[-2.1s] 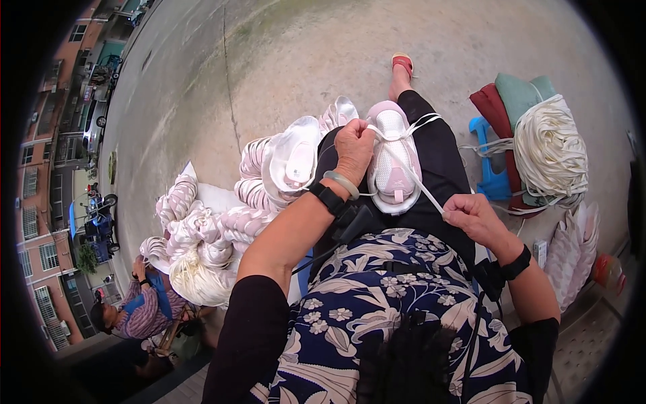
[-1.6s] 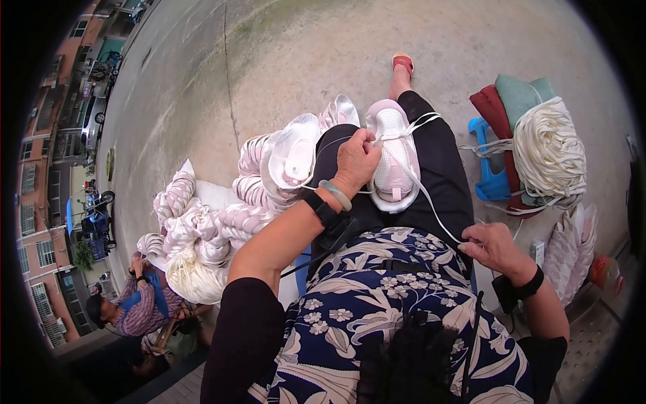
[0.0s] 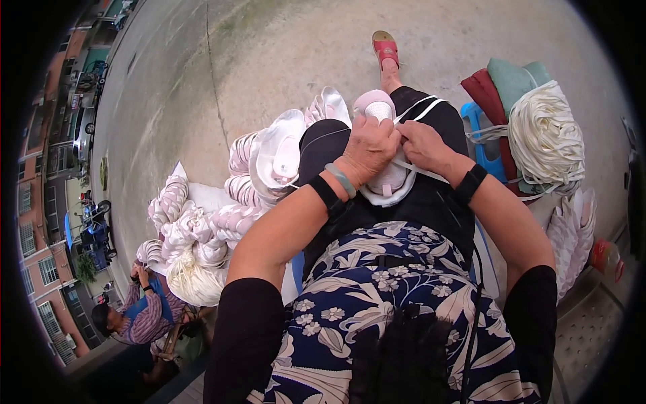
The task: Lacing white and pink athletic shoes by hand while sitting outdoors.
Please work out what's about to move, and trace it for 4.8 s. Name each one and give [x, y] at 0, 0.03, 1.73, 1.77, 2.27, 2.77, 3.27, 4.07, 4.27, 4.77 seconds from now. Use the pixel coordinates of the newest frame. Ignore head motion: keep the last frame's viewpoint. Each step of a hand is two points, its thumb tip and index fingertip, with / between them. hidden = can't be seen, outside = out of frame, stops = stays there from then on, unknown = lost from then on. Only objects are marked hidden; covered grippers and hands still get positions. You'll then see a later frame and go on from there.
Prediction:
white shoelace: [400, 123] [400, 124] [389, 133] [389, 133] [384, 140] [380, 139] stops
left hand: [393, 141]/[389, 135] [393, 141]/[390, 136] [363, 163]/[355, 163] [362, 164]/[355, 164] [326, 203]/[320, 207] [312, 178]/[314, 177] [329, 57]/[355, 41] [284, 192]/[294, 183] [262, 198]/[264, 195] [209, 225]/[209, 224]
right hand: [403, 142]/[401, 140] [403, 141]/[401, 140] [409, 124]/[409, 123] [409, 124]/[409, 123] [400, 139]/[403, 135] [409, 168]/[411, 156] [408, 165]/[408, 154] [419, 180]/[418, 159] [467, 183]/[466, 166] [572, 220]/[574, 210]

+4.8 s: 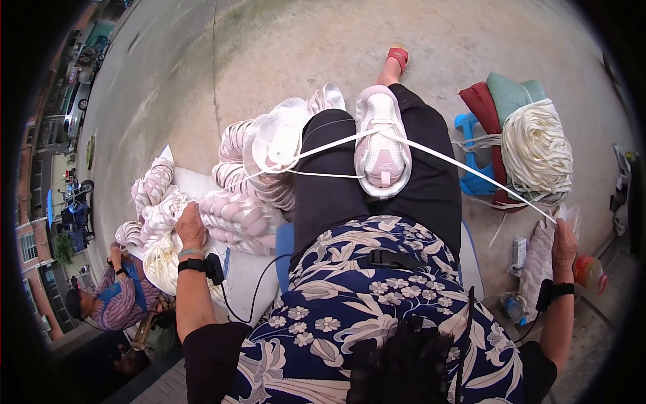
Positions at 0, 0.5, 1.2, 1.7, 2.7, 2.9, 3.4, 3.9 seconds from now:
left hand: [195, 206]/[195, 206] [195, 218]/[192, 224] [359, 155]/[356, 159] [352, 140]/[350, 146] [354, 135]/[353, 137] [354, 137]/[354, 140] [357, 126]/[356, 136] [363, 127]/[357, 133]
right hand: [558, 228]/[560, 218] [559, 241]/[557, 245] [418, 139]/[414, 141] [415, 126]/[410, 127] [401, 125]/[402, 128] [400, 126]/[401, 129] [396, 131]/[402, 131] [402, 136]/[406, 135]

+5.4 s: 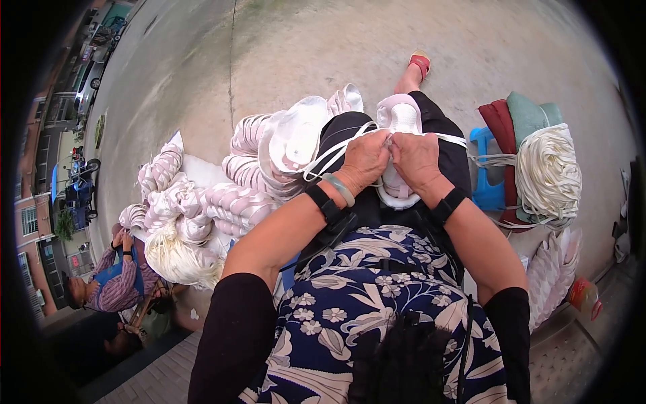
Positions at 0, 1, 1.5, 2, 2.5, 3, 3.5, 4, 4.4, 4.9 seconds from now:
white shoelace: [394, 132] [403, 141] [402, 140] [400, 140] [402, 140] [402, 139] [402, 140] [414, 143] stops
left hand: [384, 146]/[390, 137] [381, 122]/[372, 117] [383, 122]/[377, 111] [375, 123]/[378, 117] [382, 129]/[378, 137] [378, 142]/[375, 137] [380, 139]/[383, 131] [406, 146]/[405, 141] [408, 151]/[407, 142] [403, 150]/[402, 146]
right hand: [393, 144]/[395, 149] [528, 325]/[516, 309] outside outside [434, 167]/[433, 156] [452, 184]/[455, 188] [473, 200]/[477, 186] [410, 165]/[420, 140] [419, 164]/[424, 152] [421, 165]/[422, 139]

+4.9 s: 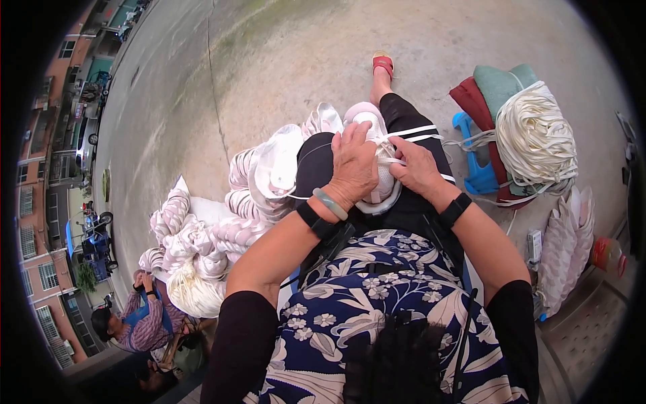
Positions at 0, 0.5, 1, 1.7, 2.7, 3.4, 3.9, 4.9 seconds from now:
white shoelace: [385, 147] [371, 150] [367, 149] [371, 151] [368, 153] [368, 152] stops
left hand: [370, 157]/[369, 152] [233, 247]/[232, 244] [347, 166]/[343, 159] [362, 162]/[354, 152] [320, 172]/[317, 169] [299, 183]/[298, 185] [223, 221]/[223, 223] [347, 152]/[347, 160]
right hand: [393, 166]/[390, 141] [389, 168]/[393, 144] [386, 144]/[386, 139] [381, 150]/[390, 155] [393, 162]/[400, 158] [410, 169]/[409, 161] [519, 205]/[520, 197] [398, 143]/[394, 145]

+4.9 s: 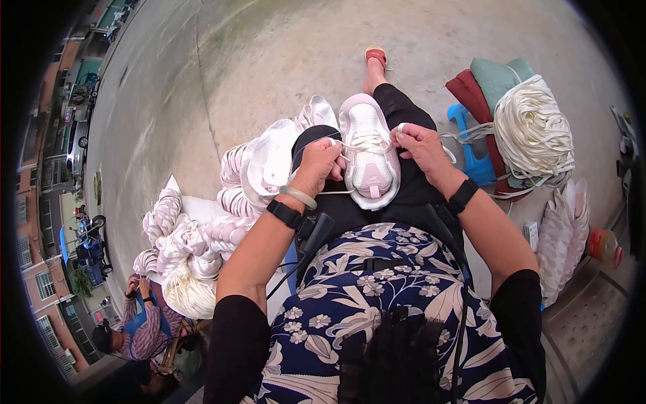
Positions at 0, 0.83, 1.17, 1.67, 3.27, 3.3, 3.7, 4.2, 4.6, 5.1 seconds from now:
left hand: [344, 146]/[344, 155] [341, 159]/[341, 157] [342, 158]/[345, 158] [343, 159]/[345, 160] [358, 160]/[339, 154] [360, 163]/[341, 152] [354, 170]/[348, 160] [351, 162]/[352, 155] [351, 162]/[352, 153] [353, 156]/[350, 150]
right hand: [397, 136]/[392, 138] [394, 135]/[395, 135] [400, 149]/[401, 150] [394, 145]/[395, 146] [388, 151]/[402, 153] [387, 151]/[401, 153] [359, 160]/[363, 160] [356, 155]/[359, 155] [429, 180]/[434, 181] [443, 183]/[447, 167]

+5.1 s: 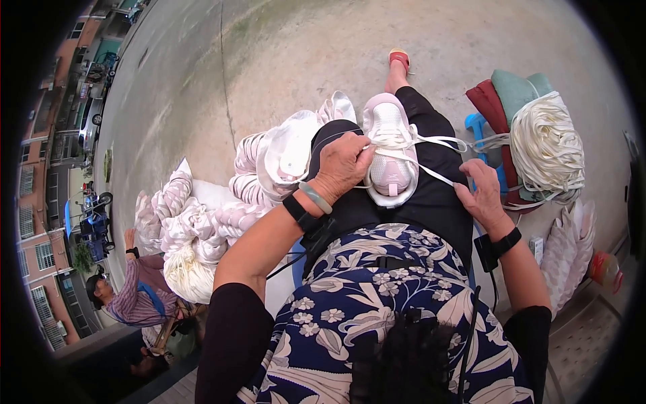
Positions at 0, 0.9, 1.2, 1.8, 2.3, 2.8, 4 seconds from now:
left hand: [373, 151]/[370, 146] [399, 154]/[393, 152] [402, 154]/[396, 152] [310, 192]/[304, 194] [294, 174]/[291, 174] [354, 142]/[356, 132] [349, 154]/[342, 165]
right hand: [457, 187]/[463, 171] [406, 164]/[411, 149] [409, 164]/[409, 150] [410, 164]/[416, 140] [413, 153]/[415, 143] [411, 139]/[407, 138] [416, 139]/[410, 144]

